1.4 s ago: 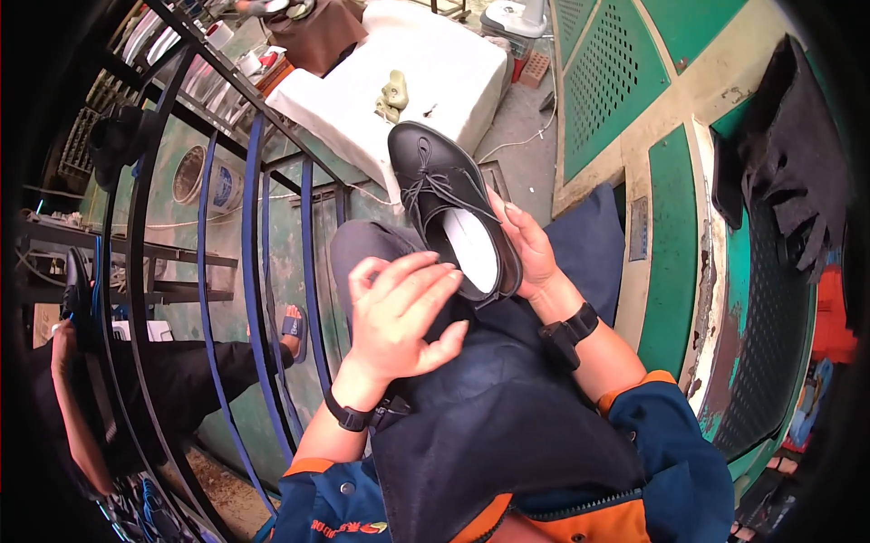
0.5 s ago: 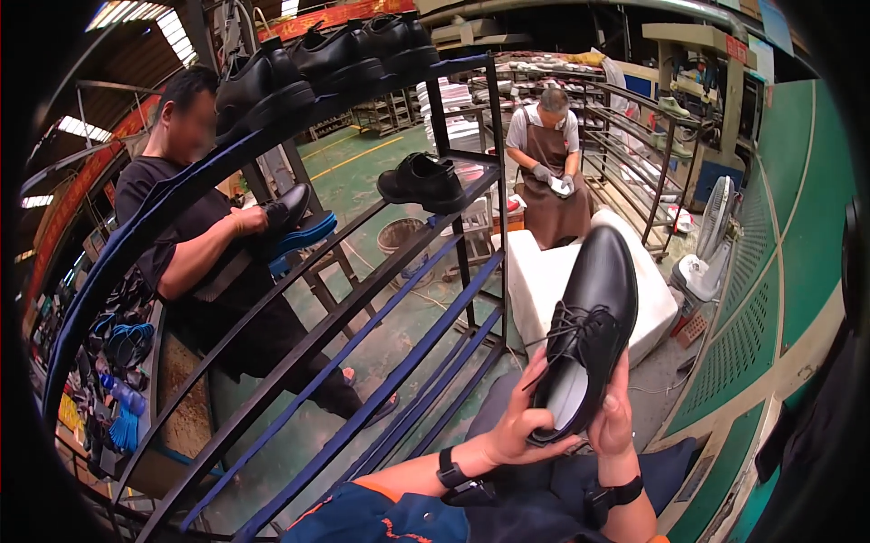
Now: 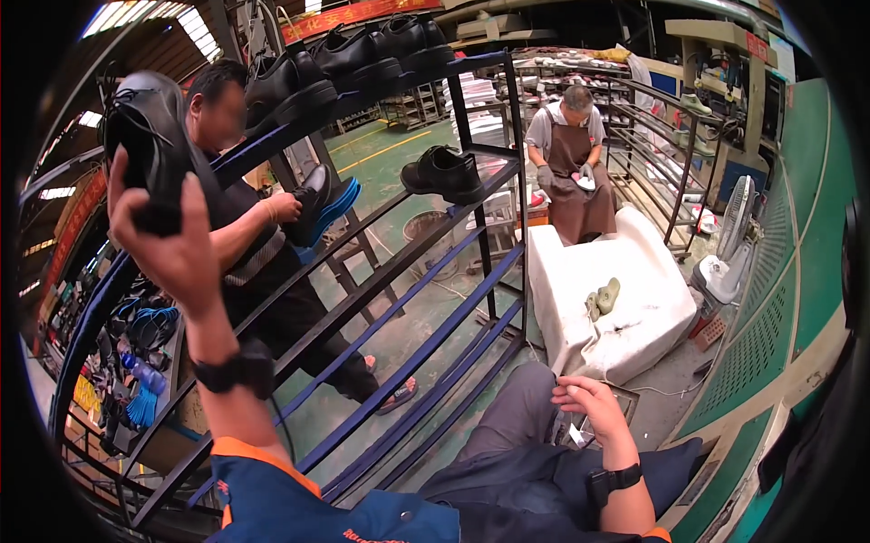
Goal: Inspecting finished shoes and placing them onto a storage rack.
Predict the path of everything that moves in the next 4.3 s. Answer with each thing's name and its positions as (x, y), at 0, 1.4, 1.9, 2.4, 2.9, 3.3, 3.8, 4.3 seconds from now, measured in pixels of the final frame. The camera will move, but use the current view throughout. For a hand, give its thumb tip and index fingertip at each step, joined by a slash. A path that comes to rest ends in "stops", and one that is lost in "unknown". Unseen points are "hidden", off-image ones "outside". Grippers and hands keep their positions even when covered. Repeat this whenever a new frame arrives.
black lace-up leather shoe: hidden hidden hidden (672, 487) (603, 484) (610, 487) (576, 474) (568, 465)
olive green shoe last: hidden hidden hidden (734, 412) (631, 419) (650, 428) hidden hidden
left hand: (190, 175)/(152, 188) (554, 382)/(561, 376) (573, 377)/(578, 379) (670, 429)/(695, 424) (575, 456)/(602, 437) (585, 453)/(600, 443) (570, 450)/(581, 459) (621, 409)/(620, 425)

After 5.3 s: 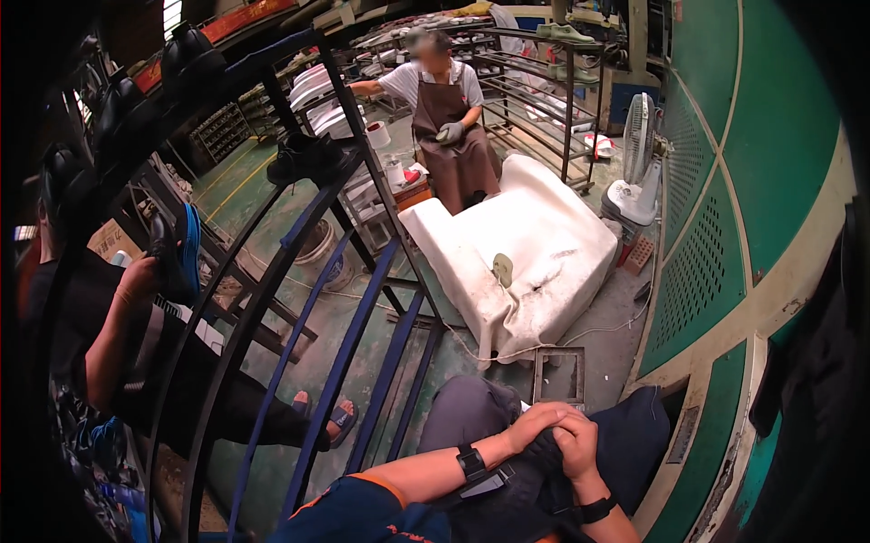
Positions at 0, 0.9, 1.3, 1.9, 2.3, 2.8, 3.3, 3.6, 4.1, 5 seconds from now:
black lace-up leather shoe: (537, 468) (541, 446) (531, 463) (490, 443) (435, 420) (532, 411) (539, 398) (542, 394) (409, 297) hidden
olive green shoe last: hidden hidden hidden (563, 423) (525, 250) (511, 263) (511, 263) (511, 263) (511, 263) hidden
left hand: (563, 410)/(577, 418) (522, 444)/(528, 463) (511, 451)/(531, 463) (446, 468)/(527, 440) (402, 458)/(451, 396) (508, 466)/(527, 435) (539, 480)/(544, 433) (538, 464)/(541, 435) (438, 456)/(430, 444) unknown
right hand: (557, 425)/(550, 419) (590, 375)/(562, 382) (594, 376)/(559, 386) (595, 442)/(554, 433) (560, 325)/(553, 315) (576, 412)/(542, 392) (567, 434)/(554, 393) (565, 421)/(560, 386) (568, 391)/(546, 386) (559, 389)/(543, 387)

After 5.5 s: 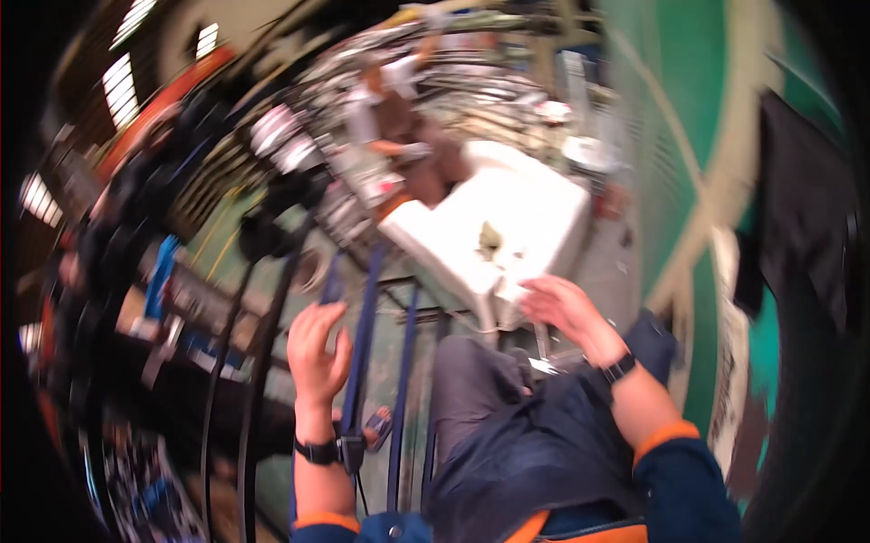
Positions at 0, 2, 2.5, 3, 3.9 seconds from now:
black lace-up leather shoe: hidden hidden (596, 385) (578, 399) (545, 413)
olive green shoe last: hidden hidden (599, 309) (579, 350) hidden
left hand: (339, 335)/(338, 315) (560, 360)/(567, 344) (571, 390)/(582, 347) (538, 385)/(549, 370) (521, 394)/(546, 399)
right hand: (536, 280)/(521, 285) (784, 171)/(790, 145) (681, 309)/(647, 306) (622, 326)/(591, 325) (583, 338)/(568, 345)

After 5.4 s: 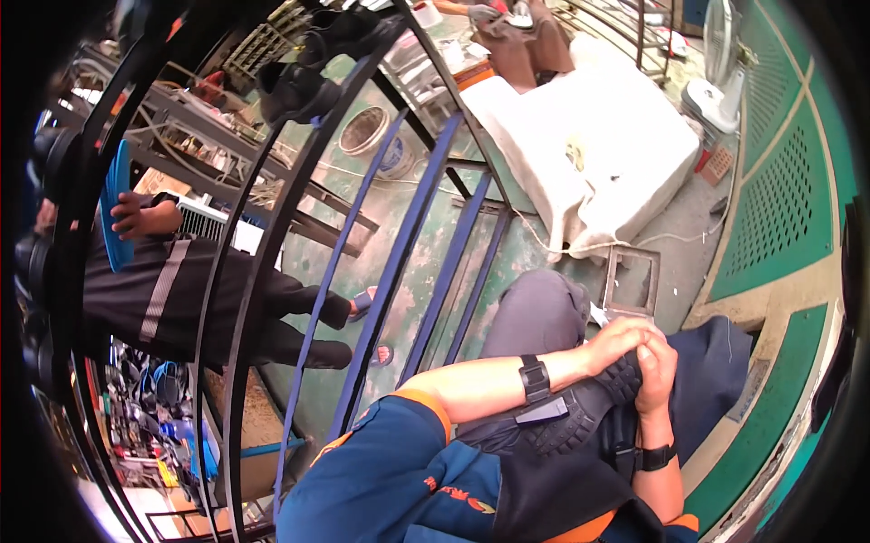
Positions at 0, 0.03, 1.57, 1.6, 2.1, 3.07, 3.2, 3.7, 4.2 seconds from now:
black lace-up leather shoe: (587, 400) (586, 399) (633, 373) (637, 376) (572, 373) (609, 296) (602, 295) (308, 243) hidden
olive green shoe last: hidden hidden hidden hidden (594, 106) (567, 118) stops
left hand: (644, 335)/(657, 341) (646, 336)/(659, 342) (591, 407)/(624, 357) (573, 417)/(616, 345) (518, 441)/(516, 311) (601, 422)/(593, 401) (603, 411)/(611, 377) (496, 468)/(462, 475) unknown
right hand: (640, 350)/(631, 337) (640, 353)/(632, 338) (671, 332)/(653, 329) (671, 337)/(650, 336) (654, 230)/(632, 223) (642, 346)/(627, 303) (646, 331)/(631, 285) (568, 432)/(517, 281) (604, 266)/(579, 260)

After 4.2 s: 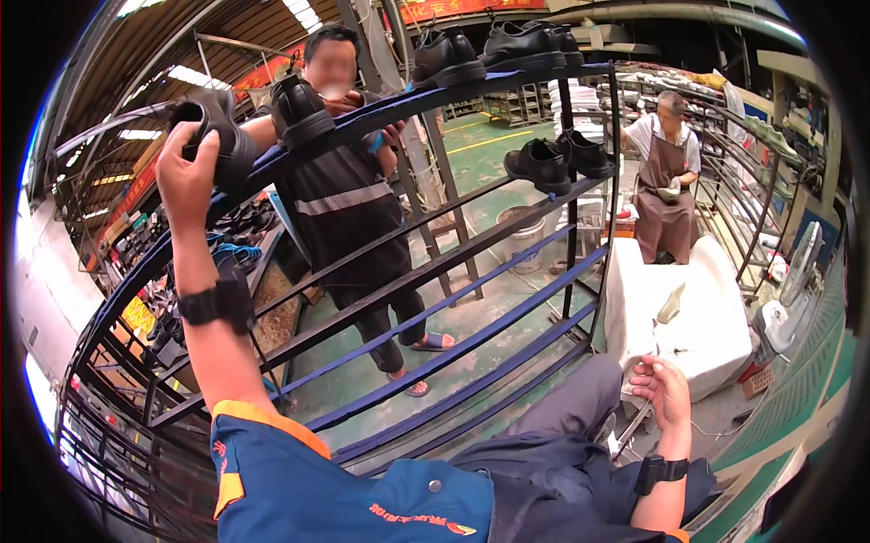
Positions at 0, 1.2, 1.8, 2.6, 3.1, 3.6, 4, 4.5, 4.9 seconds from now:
black lace-up leather shoe: hidden hidden hidden hidden hidden (707, 501) (637, 485) (645, 494) (645, 489)
olive green shoe last: hidden hidden hidden hidden hidden (774, 446) (674, 446) (679, 459) (677, 455)
left hand: (222, 136)/(214, 136) (595, 370)/(603, 363) (602, 379)/(606, 376) (607, 380)/(610, 379) (630, 406)/(637, 402) (706, 449)/(718, 439) (623, 460)/(640, 450) (635, 460)/(648, 447) (628, 467)/(623, 455)
right hand: (660, 365)/(646, 360) (767, 342)/(755, 344) unknown

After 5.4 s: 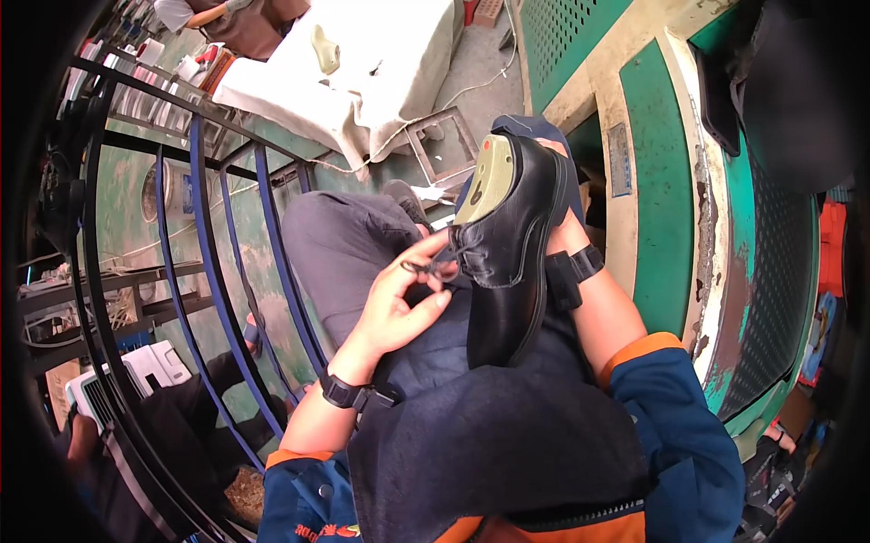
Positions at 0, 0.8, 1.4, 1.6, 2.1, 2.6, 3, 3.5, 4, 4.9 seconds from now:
black lace-up leather shoe: (514, 251) (490, 255) (449, 254) (459, 243) (456, 247) (449, 241) (467, 184) (467, 214) (479, 242) (375, 219)
olive green shoe last: (487, 179) hidden hidden hidden hidden hidden hidden hidden hidden (300, 54)
left hand: (445, 296)/(433, 289) (446, 248)/(476, 253) (408, 163)/(405, 151) (446, 142)/(463, 156) (442, 161)/(467, 162) (443, 169)/(472, 169) (404, 176)/(450, 151) (384, 232)/(452, 202) (422, 297)/(435, 230) (325, 274)/(312, 213)
right hand: (525, 151)/(512, 162) (539, 152)/(506, 152) (454, 162)/(434, 173) (465, 163)/(446, 172) (454, 179)/(439, 180) (459, 181)/(437, 181) (503, 117)/(471, 132) (525, 124)/(495, 112) (480, 143)/(456, 144) (403, 161)/(351, 202)

